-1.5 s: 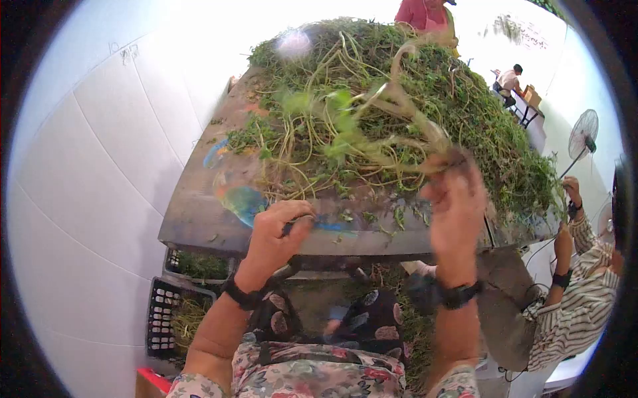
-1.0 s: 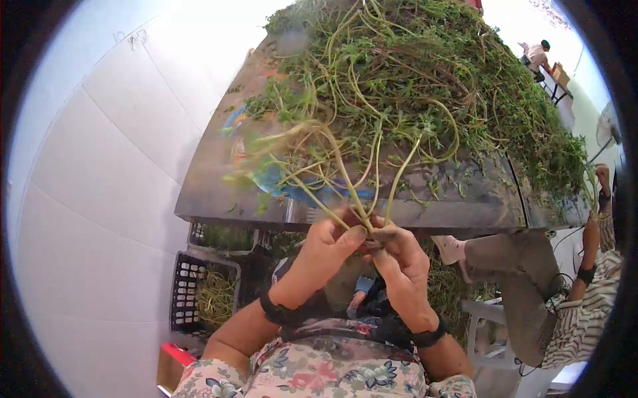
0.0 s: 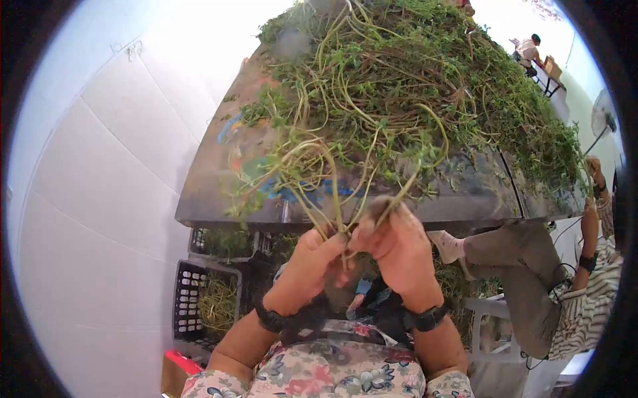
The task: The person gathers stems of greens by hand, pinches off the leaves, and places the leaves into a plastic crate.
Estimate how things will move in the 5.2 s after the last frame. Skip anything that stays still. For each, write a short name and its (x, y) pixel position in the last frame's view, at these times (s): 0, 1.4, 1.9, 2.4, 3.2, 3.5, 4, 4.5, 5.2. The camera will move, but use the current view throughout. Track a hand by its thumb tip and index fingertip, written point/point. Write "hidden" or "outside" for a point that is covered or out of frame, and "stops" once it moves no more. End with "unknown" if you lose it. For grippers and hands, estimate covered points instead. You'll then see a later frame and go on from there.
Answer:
branched bunch of leafy green stems: (341, 194) (348, 202) (347, 187) (375, 208) (394, 214) (438, 226) (381, 229) (432, 228) (402, 228)
left hand: (342, 229)/(351, 234) (342, 225)/(349, 227) (304, 180)/(312, 182) (385, 274)/(383, 285) (287, 192)/(304, 194) (299, 207)/(311, 211) (349, 255)/(350, 249) (299, 222)/(309, 226) (367, 278)/(375, 270)
right hand: (394, 210)/(375, 208) (400, 204)/(385, 211) (387, 242)/(374, 258) (375, 238)/(358, 241) (397, 228)/(373, 239) (433, 233)/(419, 235) (375, 240)/(368, 244) (427, 237)/(415, 240) (388, 243)/(382, 234)

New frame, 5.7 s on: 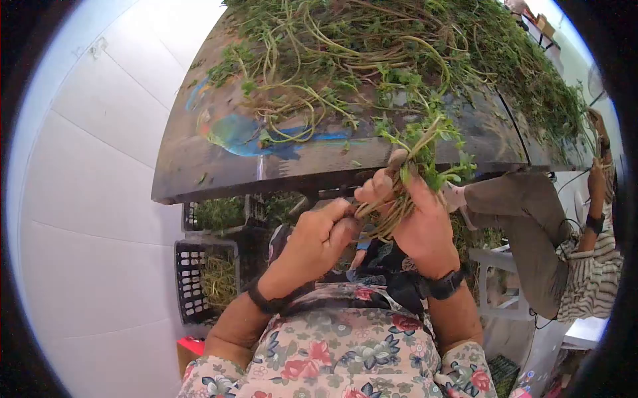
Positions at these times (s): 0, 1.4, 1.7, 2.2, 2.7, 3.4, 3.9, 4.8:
branched bunch of leafy green stems: (409, 169) (393, 196) (382, 225) (356, 230) (404, 196) (419, 214) (405, 204) (379, 197)
left hand: (352, 224)/(354, 217) (343, 248)/(347, 249) (332, 246)/(334, 245) (296, 262)/(299, 255) (205, 245)/(212, 248) (352, 253)/(360, 221) (376, 241)/(383, 233) (375, 226)/(380, 223)
right hand: (391, 184)/(375, 177) (378, 223)/(370, 210) (365, 232)/(354, 210) (369, 239)/(365, 226) (394, 220)/(393, 219) (396, 208)/(372, 220) (376, 226)/(375, 217) (399, 228)/(395, 221)

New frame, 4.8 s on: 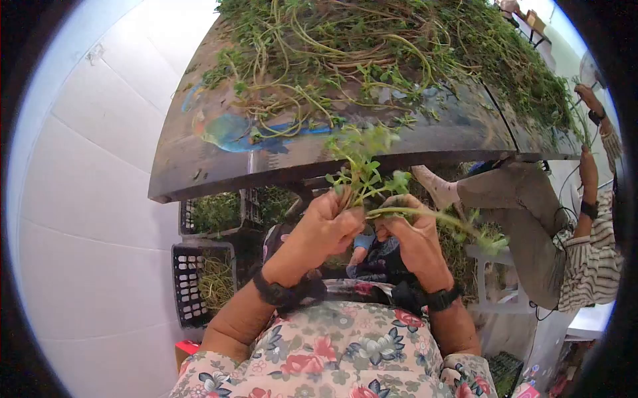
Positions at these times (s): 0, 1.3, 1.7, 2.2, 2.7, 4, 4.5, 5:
branched bunch of leafy green stems: (364, 184) (365, 185) (363, 190) (374, 208) (375, 209) (372, 199) (375, 206) (378, 224)
left hand: (361, 211)/(366, 209) (366, 205)/(366, 206) (353, 216)/(351, 220) (363, 231)/(361, 229) (362, 231)/(361, 233) (358, 218)/(348, 229) (352, 225)/(348, 218) (355, 240)/(350, 237)
right hand: (386, 215)/(381, 208) (388, 217)/(379, 215) (406, 241)/(398, 246) (396, 229)/(388, 220) (410, 206)/(402, 200) (420, 209)/(414, 197) (390, 217)/(385, 210) (398, 235)/(396, 231)

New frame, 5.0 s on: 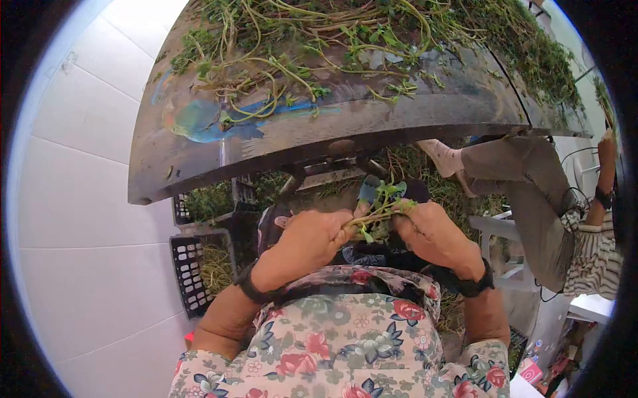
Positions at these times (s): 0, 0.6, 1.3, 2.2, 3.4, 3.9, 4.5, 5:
branched bunch of leafy green stems: (377, 211) (388, 223) (374, 231) (357, 219) (375, 223) (372, 211) (372, 220) (365, 196)
handful of plucked green leaves: hidden hidden (399, 205) (381, 212) (395, 202) (392, 197) (419, 234) (405, 209)
left hand: (350, 231)/(345, 227) (372, 236)/(360, 233) (356, 241)/(348, 235) (350, 221)/(341, 220) (361, 232)/(355, 231) (360, 221)/(361, 215) (354, 226)/(355, 228) (359, 215)/(358, 216)
right hand: (400, 223)/(397, 217) (410, 197)/(413, 190) (389, 220)/(381, 213) (367, 209)/(364, 198) (396, 199)/(386, 199) (383, 189)/(383, 183) (404, 217)/(393, 212) (385, 209)/(375, 209)

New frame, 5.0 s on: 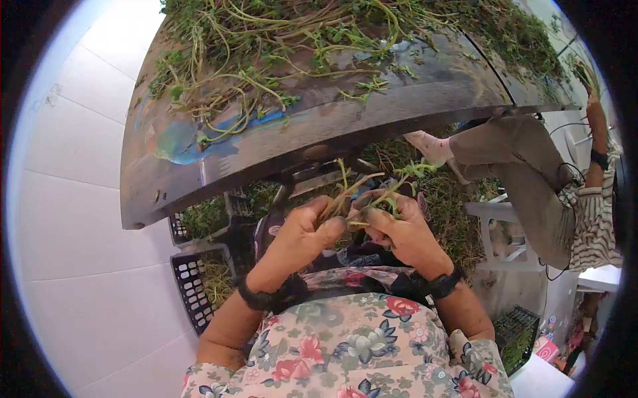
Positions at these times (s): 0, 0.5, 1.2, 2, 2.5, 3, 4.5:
branched bunch of leafy green stems: (347, 199) (348, 196) (351, 196) (348, 198) (342, 203) (342, 195) (319, 193)
handful of plucked green leaves: (389, 207) (395, 207) (405, 209) (430, 193) (431, 193) (432, 194) (429, 203)
left hand: (342, 219)/(343, 219) (348, 217)/(346, 210) (345, 215)/(337, 211) (334, 218)/(331, 215) (328, 220)/(324, 214) (337, 213)/(335, 216) (317, 213)/(332, 209)
right hand: (369, 210)/(359, 210) (377, 214)/(368, 205) (398, 206)/(388, 188) (429, 182)/(425, 172) (398, 207)/(398, 197) (431, 175)/(421, 175) (426, 186)/(420, 179)

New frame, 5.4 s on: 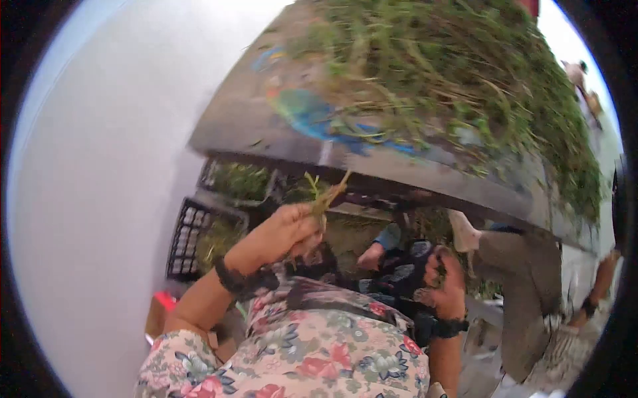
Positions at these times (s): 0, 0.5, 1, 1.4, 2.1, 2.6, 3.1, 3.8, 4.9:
branched bunch of leafy green stems: (322, 199) (181, 220) hidden hidden hidden hidden hidden hidden hidden
handful of plucked green leaves: (439, 269) (428, 265) (407, 261) (321, 232) hidden hidden hidden hidden hidden
long thick stem with leafy tips: hidden hidden hidden hidden hidden (516, 89) (564, 87) (465, 112) (335, 95)
left hand: (320, 221)/(317, 233) (189, 223)/(191, 225) (248, 215)/(257, 214) (327, 226)/(341, 217) (288, 194)/(304, 206) (384, 129)/(391, 132) (384, 130)/(388, 132) (438, 115)/(451, 116) (300, 75)/(306, 70)
right hand: (445, 251)/(439, 254) (431, 247)/(426, 250) (410, 238)/(405, 238) (324, 239)/(321, 216) (442, 225)/(429, 216) (519, 95)/(518, 82) (584, 71)/(577, 69) (516, 74)/(493, 61) (488, 154)/(483, 140)

